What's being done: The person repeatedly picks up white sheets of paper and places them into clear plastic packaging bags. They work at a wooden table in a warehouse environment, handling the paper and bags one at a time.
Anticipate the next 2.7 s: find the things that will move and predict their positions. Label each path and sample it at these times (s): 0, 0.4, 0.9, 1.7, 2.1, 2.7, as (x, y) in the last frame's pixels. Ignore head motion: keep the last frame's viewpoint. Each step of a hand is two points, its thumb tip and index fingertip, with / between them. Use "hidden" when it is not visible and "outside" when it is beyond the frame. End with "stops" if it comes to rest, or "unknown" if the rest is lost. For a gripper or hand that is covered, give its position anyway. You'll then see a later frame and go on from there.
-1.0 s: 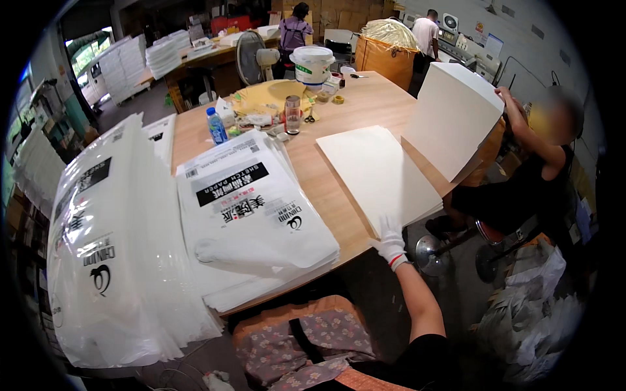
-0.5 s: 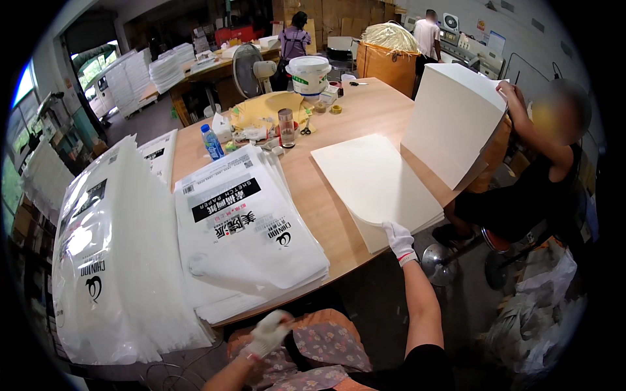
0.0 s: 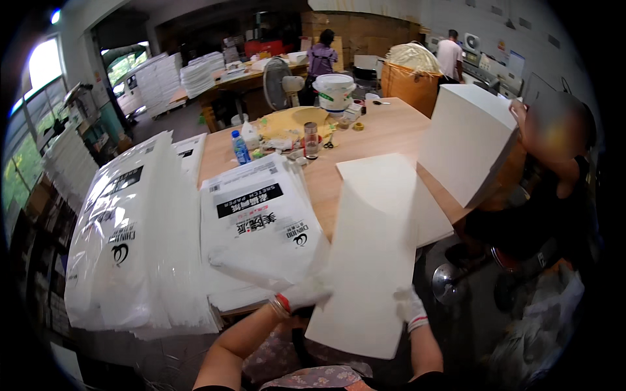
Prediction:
white paper sheets: (370, 256) (362, 273) (347, 273) (295, 270) (292, 276) (280, 299)
clear printed plastic bag: (259, 220) (259, 220) (252, 225) (272, 223) (280, 237) (278, 294)
left hand: (337, 297)/(336, 285) (313, 282)/(315, 261) (278, 274)/(278, 273) (329, 298)/(327, 281) (245, 306)/(242, 298) (245, 373)/(244, 372)
right hand: (410, 284)/(395, 285) (370, 294)/(371, 288) (373, 327)/(377, 317) (347, 288)/(354, 282) (361, 285)/(365, 269) (375, 347)/(376, 336)

